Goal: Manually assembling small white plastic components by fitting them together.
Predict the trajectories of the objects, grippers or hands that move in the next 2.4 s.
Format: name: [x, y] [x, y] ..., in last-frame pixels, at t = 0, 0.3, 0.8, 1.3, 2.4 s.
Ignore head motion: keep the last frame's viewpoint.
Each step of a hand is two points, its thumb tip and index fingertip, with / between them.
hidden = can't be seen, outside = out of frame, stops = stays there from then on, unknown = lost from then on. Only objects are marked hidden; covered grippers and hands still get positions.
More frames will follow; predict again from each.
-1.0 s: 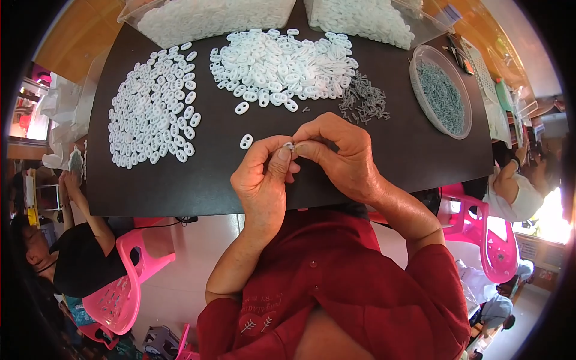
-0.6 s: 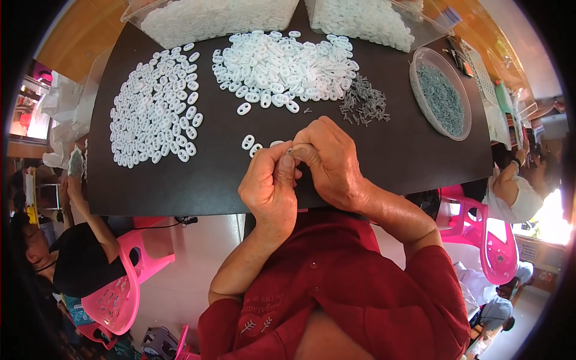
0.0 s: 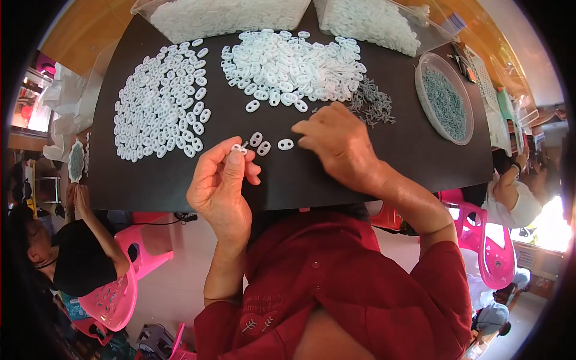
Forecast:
white oval plastic piece with gray pin: [239, 148] [248, 150] [276, 144] [282, 143] [294, 150]
white oval two-hole plastic piece: [285, 144] [286, 145] [295, 143] [302, 143] [305, 136]
left hand: [235, 152]/[235, 141] [244, 152]/[246, 141] [272, 146]/[274, 136] [273, 142]/[279, 136] [294, 153]/[292, 140]
right hand: [309, 137]/[303, 129] [291, 146]/[285, 137] [301, 140]/[294, 130] [303, 146]/[294, 137] [311, 133]/[304, 127]

